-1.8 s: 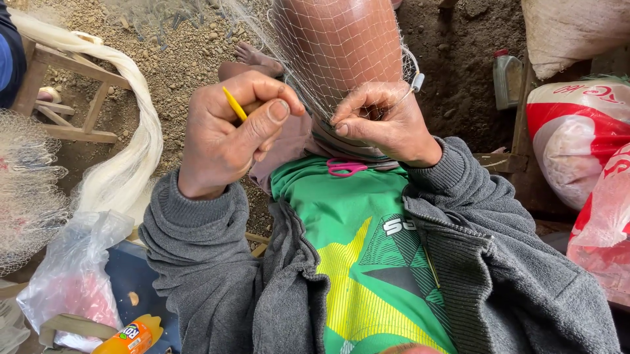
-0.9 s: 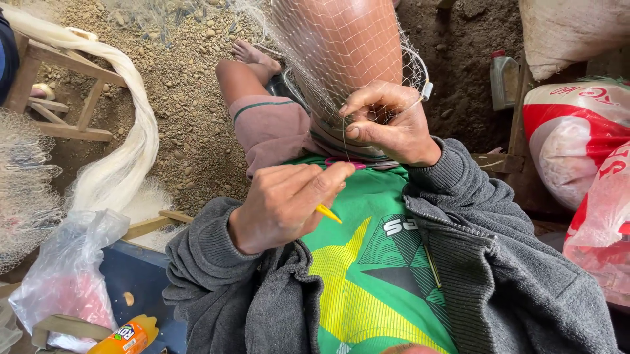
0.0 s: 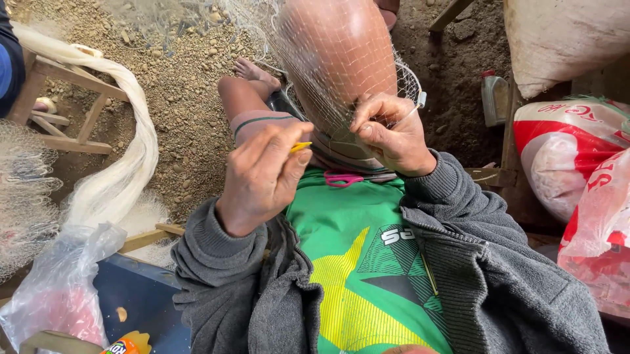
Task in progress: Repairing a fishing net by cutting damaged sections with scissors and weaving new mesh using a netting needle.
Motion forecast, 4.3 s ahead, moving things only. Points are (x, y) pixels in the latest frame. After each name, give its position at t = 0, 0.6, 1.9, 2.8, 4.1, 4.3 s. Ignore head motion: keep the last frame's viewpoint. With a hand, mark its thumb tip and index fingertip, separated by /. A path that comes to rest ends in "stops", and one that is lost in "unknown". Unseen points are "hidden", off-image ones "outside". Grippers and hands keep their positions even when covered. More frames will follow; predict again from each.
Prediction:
yellow netting needle: (295, 148) (325, 134) (328, 131) (337, 129) (328, 176) (331, 180)
left hand: (304, 150)/(308, 124) (322, 134)/(329, 125) (336, 143)/(333, 111) (346, 147)/(340, 112) (323, 161)/(311, 134) (326, 162)/(311, 124)

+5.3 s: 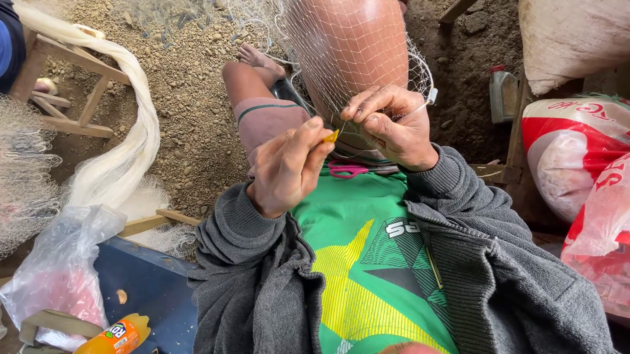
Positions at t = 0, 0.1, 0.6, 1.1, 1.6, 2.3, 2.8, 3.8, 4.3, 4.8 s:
yellow netting needle: (330, 139) (321, 147) (323, 163) (334, 184) (354, 185) (344, 189) (258, 209) (292, 219) (297, 238) (333, 207)
white mesh fishing net: (349, 61) (350, 61) (349, 62) (347, 71) (346, 71) (346, 77) (349, 75) (353, 74) (352, 77) (356, 67)
left hand: (326, 138)/(320, 119) (321, 145)/(316, 130) (329, 191)/(333, 180) (332, 203)/(341, 196) (355, 207)/(363, 199) (346, 220)/(353, 208) (220, 229)/(222, 219) (316, 204)/(334, 195) (315, 220)/(341, 209) (359, 202)/(371, 169)
right hand: (366, 118)/(361, 118) (365, 118)/(360, 119) (363, 124)/(358, 123) (355, 135)/(349, 133) (349, 153)/(337, 138) (338, 150)/(331, 146) (340, 142)/(334, 140) (347, 137)/(340, 134) (346, 138)/(337, 141) (366, 124)/(359, 123)

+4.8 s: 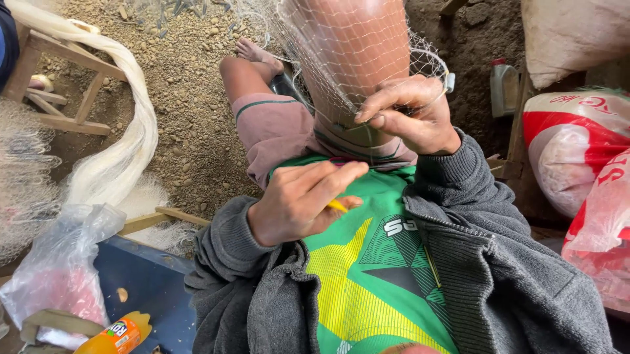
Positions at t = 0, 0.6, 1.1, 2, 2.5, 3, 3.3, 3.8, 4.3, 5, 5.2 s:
yellow netting needle: (333, 204) (348, 152) (322, 120) (322, 114) (349, 108) (292, 197) (314, 189) (233, 218) (257, 142) (345, 166) (341, 158)
white mesh fishing net: (356, 59) (367, 49) (362, 51) (357, 51) (357, 53) (349, 57) (348, 54) (352, 55) stops
left hand: (360, 198)/(372, 165) (350, 155)/(361, 118) (327, 121)/(325, 107) (330, 117)/(327, 93) (361, 128)/(369, 84) (299, 201)/(298, 202) (293, 183)/(306, 174) (238, 247)/(211, 265) (252, 144)/(251, 131) (344, 170)/(348, 158) (341, 163)/(345, 150)
right hand: (367, 118)/(359, 117) (397, 85)/(402, 75) (394, 88)/(391, 85) (387, 101)/(383, 96) (370, 114)/(375, 106) (356, 115)/(352, 111) (357, 108)/(354, 108) (357, 110)/(355, 106) (360, 110)/(359, 106) (353, 113)/(355, 108) (354, 113)/(355, 109)

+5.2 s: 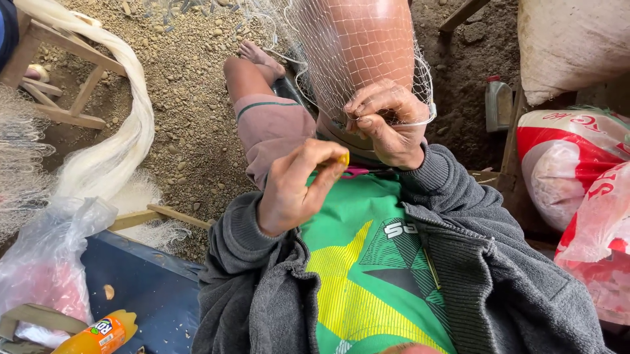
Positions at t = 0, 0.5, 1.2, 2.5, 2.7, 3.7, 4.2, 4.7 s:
yellow netting needle: (344, 159) (452, 193) (369, 161) (257, 182) (223, 181) (313, 198) (332, 206) (325, 216)
left hand: (343, 164)/(348, 152) (455, 184)/(467, 177) (362, 148)/(363, 130) (232, 213)/(227, 199) (228, 188)/(236, 177) (342, 187)/(359, 169) (350, 190)/(367, 181) (345, 198)/(366, 188)
right hand: (357, 117)/(358, 114) (351, 130)/(350, 117) (395, 97)/(362, 113) (362, 115)/(364, 109) (360, 117)/(365, 111) (343, 128)/(356, 120) stops

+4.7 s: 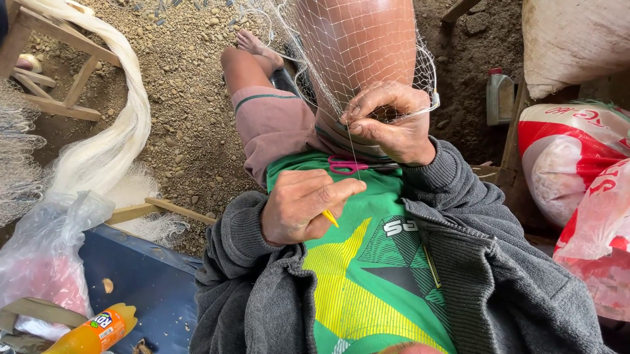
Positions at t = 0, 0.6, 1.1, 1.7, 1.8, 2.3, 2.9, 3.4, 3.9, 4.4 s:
yellow netting needle: (326, 213) (311, 204) (286, 202) (265, 155) (263, 153) (319, 138) (332, 124) (343, 123) (272, 158) (239, 90)
left hand: (346, 195)/(368, 185) (340, 188)/(357, 175) (324, 195)/(341, 190) (282, 145)/(295, 139) (281, 140)/(294, 131) (321, 136)/(328, 117) (332, 128)/(333, 114) (360, 132)/(365, 107) (274, 205)/(264, 183) (283, 101)/(284, 91)
right hand: (344, 127)/(355, 116) (353, 122)/(357, 114) (359, 136)/(362, 131) (360, 140)/(363, 137) (361, 137)/(363, 134) (362, 130)/(363, 124) (363, 126)/(363, 119) (349, 136)/(346, 124) (345, 122)/(347, 119) (353, 123)/(353, 120)

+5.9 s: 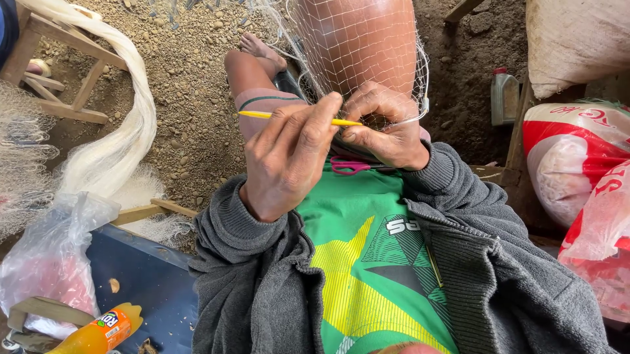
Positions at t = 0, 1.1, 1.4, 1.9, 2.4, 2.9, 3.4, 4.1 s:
yellow netting needle: (299, 118) (216, 180) (285, 163) (300, 181) (323, 197) (345, 201) (323, 183) (378, 175)
white mesh fishing net: (354, 64) (358, 60) (359, 60) (359, 62) (362, 66) (360, 66) (368, 58) (356, 62)
left hand: (331, 117)/(334, 96) (220, 185)/(234, 171) (310, 148)/(306, 116) (320, 163)/(332, 152) (344, 177)/(357, 167) (353, 175)/(371, 164) (349, 188)/(349, 140) (373, 181)/(387, 166)
right hand: (345, 133)/(348, 124) (348, 121)/(349, 115) (350, 124)/(351, 116) (350, 126)/(353, 120) (340, 144)/(345, 136) (342, 140)/(348, 135) (361, 116)/(363, 111) (432, 73)/(423, 76)

